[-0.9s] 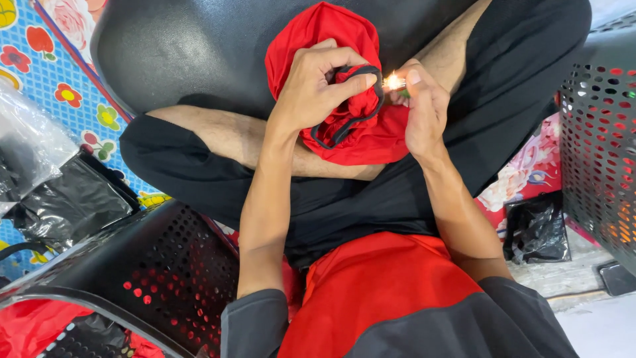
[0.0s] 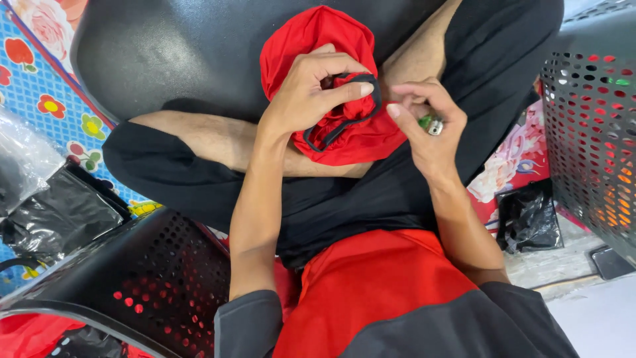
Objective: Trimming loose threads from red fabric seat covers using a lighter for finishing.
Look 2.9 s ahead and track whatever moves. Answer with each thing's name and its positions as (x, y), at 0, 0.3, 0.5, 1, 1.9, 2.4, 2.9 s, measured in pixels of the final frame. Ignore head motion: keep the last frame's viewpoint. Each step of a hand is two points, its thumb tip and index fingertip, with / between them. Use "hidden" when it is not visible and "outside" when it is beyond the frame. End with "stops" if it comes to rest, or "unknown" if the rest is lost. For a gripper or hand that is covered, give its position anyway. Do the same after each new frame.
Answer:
green lighter: (430, 123) (413, 129) (407, 131) (420, 122) (410, 124) (422, 113) (427, 114)
right hand: (392, 108)/(398, 93) (380, 96)/(389, 83) (382, 94)/(387, 88) (395, 92)/(398, 87) (390, 96)/(395, 92) (385, 91)/(385, 86) (393, 92)/(395, 88)

